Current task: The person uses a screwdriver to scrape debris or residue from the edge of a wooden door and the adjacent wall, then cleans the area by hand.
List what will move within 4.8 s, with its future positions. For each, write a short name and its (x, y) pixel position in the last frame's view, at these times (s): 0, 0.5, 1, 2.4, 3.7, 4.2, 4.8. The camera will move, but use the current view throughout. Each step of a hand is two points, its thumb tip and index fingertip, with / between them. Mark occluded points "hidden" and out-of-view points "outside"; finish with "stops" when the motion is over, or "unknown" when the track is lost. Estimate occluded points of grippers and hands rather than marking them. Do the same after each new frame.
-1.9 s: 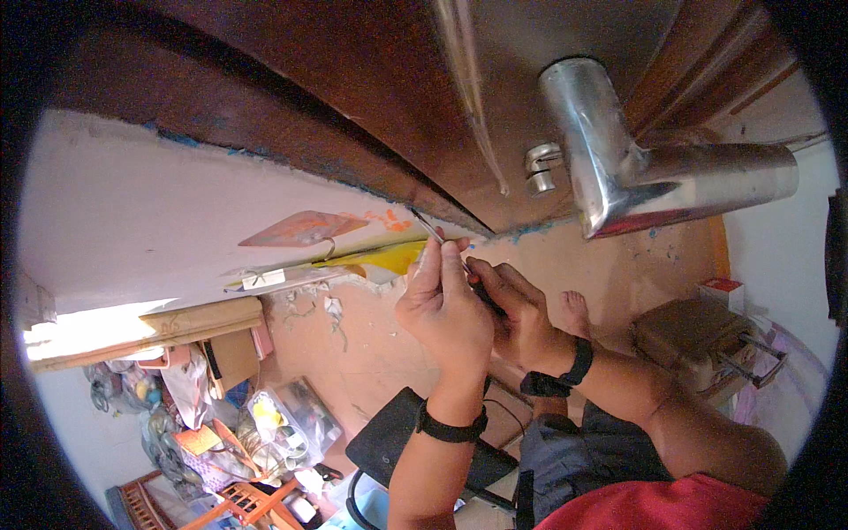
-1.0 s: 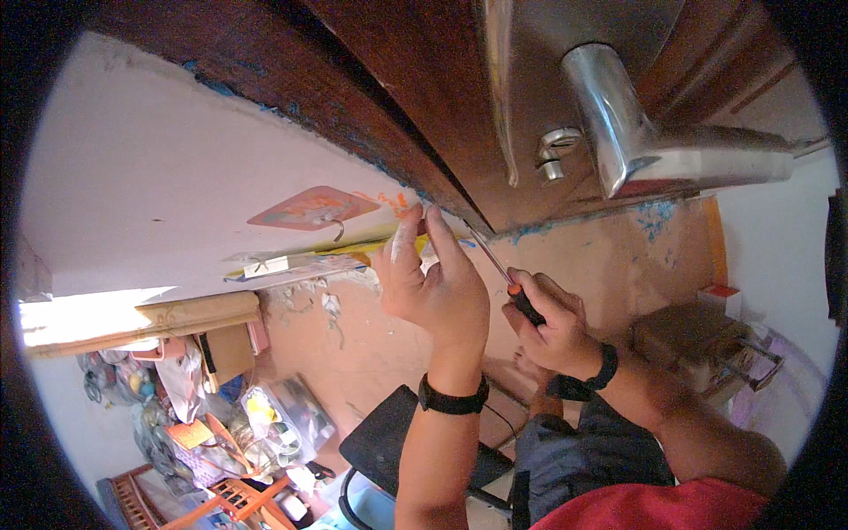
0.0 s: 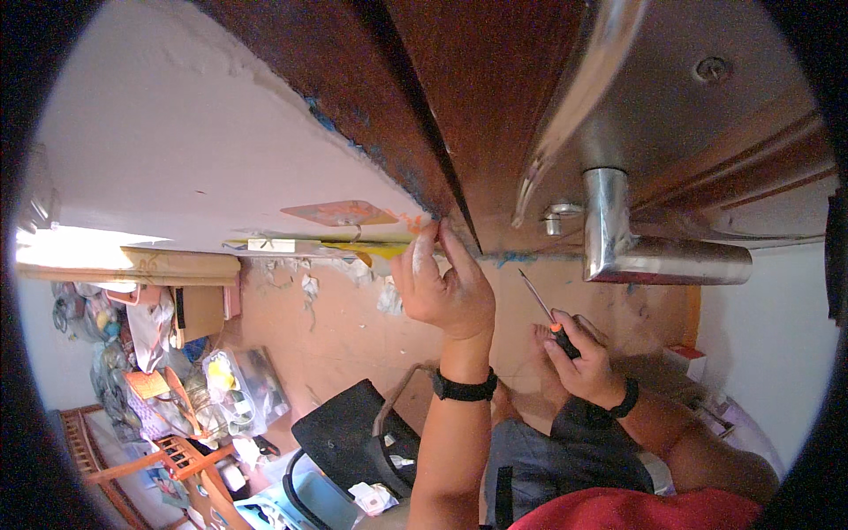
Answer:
flathead screwdriver with black and orange handle: (554, 323) (574, 323) (582, 329) (565, 333) (604, 339) (696, 334) (732, 374)
left hand: (442, 230)/(433, 226) (438, 227)/(433, 223) (443, 238)/(440, 238) (439, 229)/(438, 242) (357, 505)/(363, 491) unknown
right hand: (553, 344)/(557, 313) (570, 345)/(575, 314) (576, 349)/(581, 320) (563, 352)/(567, 325) (614, 352)/(610, 332) (693, 353)/(704, 323) (728, 391)/(741, 364)

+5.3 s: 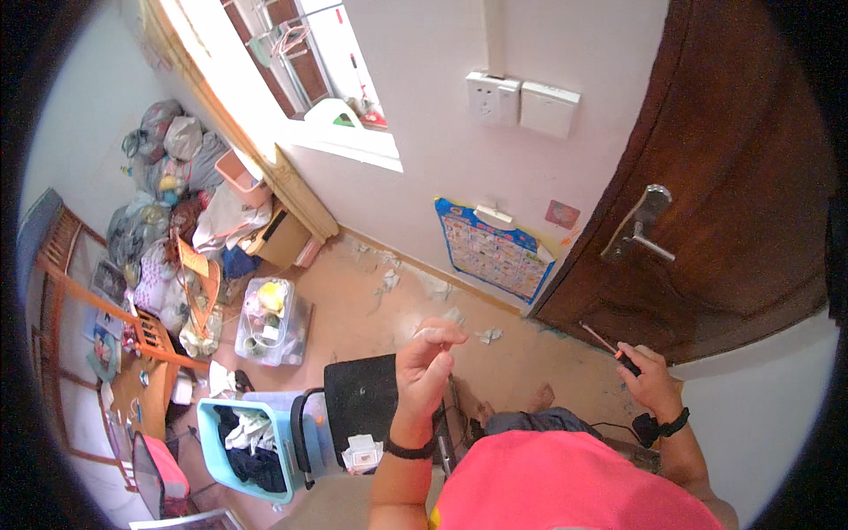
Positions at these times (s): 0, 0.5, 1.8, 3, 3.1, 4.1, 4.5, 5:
flathead screwdriver with black and orange handle: (616, 352) (597, 363) (616, 369) (627, 288) (628, 288) (609, 255) (598, 258) (595, 252)
left hand: (452, 356)/(463, 345) (477, 337)/(480, 333) (603, 360)/(597, 358) (580, 335)/(578, 336) (580, 331)/(578, 332) (575, 239)/(574, 239) (592, 236)/(593, 233) (599, 232)/(601, 234)
right hand: (623, 369)/(625, 346) (607, 380)/(604, 358) (631, 385)/(630, 364) (625, 314)/(633, 279) (627, 314)/(634, 279) (610, 275)/(614, 252) (595, 272)/(598, 258) (588, 267)/(593, 252)

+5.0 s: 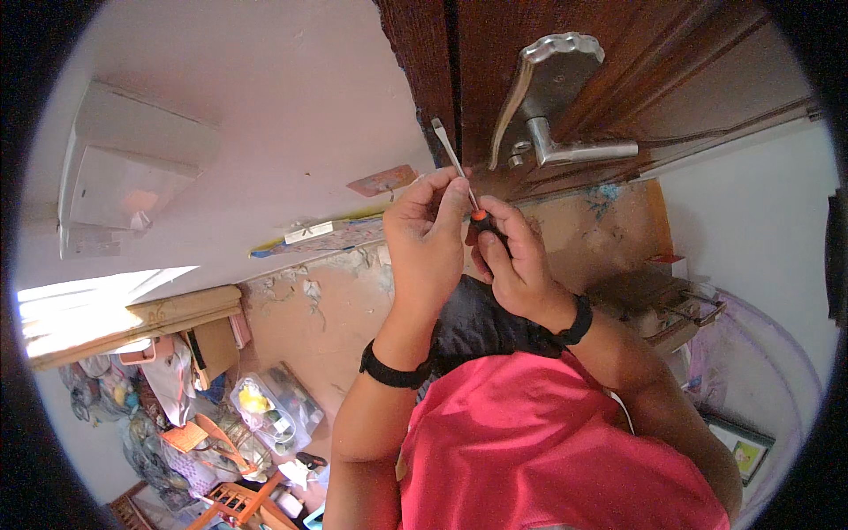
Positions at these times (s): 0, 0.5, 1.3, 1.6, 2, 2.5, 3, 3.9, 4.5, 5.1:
flathead screwdriver with black and orange handle: (477, 211) (476, 212) (478, 209) (482, 211) (477, 211) (484, 209) (482, 207) (476, 204) (459, 208) (463, 214)
right hand: (481, 236)/(474, 202) (482, 239)/(476, 201) (482, 236)/(477, 200) (483, 238)/(479, 203) (479, 240)/(476, 208) (489, 233)/(484, 201) (487, 235)/(481, 202) (480, 233)/(476, 196) (459, 240)/(457, 203) (462, 244)/(461, 205)

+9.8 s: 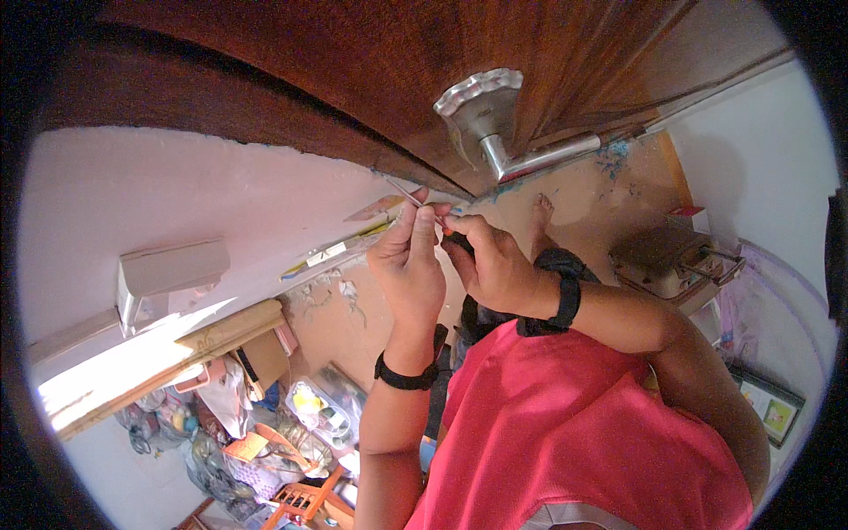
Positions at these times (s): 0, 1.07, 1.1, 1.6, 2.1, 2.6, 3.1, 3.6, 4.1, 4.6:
left hand: (425, 209)/(427, 191) (434, 208)/(438, 198) (435, 208)/(440, 200) (438, 210)/(440, 212) stops
right hand: (450, 248)/(449, 222) (460, 247)/(458, 215) (459, 247)/(456, 216) (457, 246)/(449, 220) (454, 244)/(447, 230) (453, 244)/(447, 232) (450, 246)/(445, 235) (449, 243)/(438, 232) (446, 246)/(439, 234) (450, 246)/(445, 239)

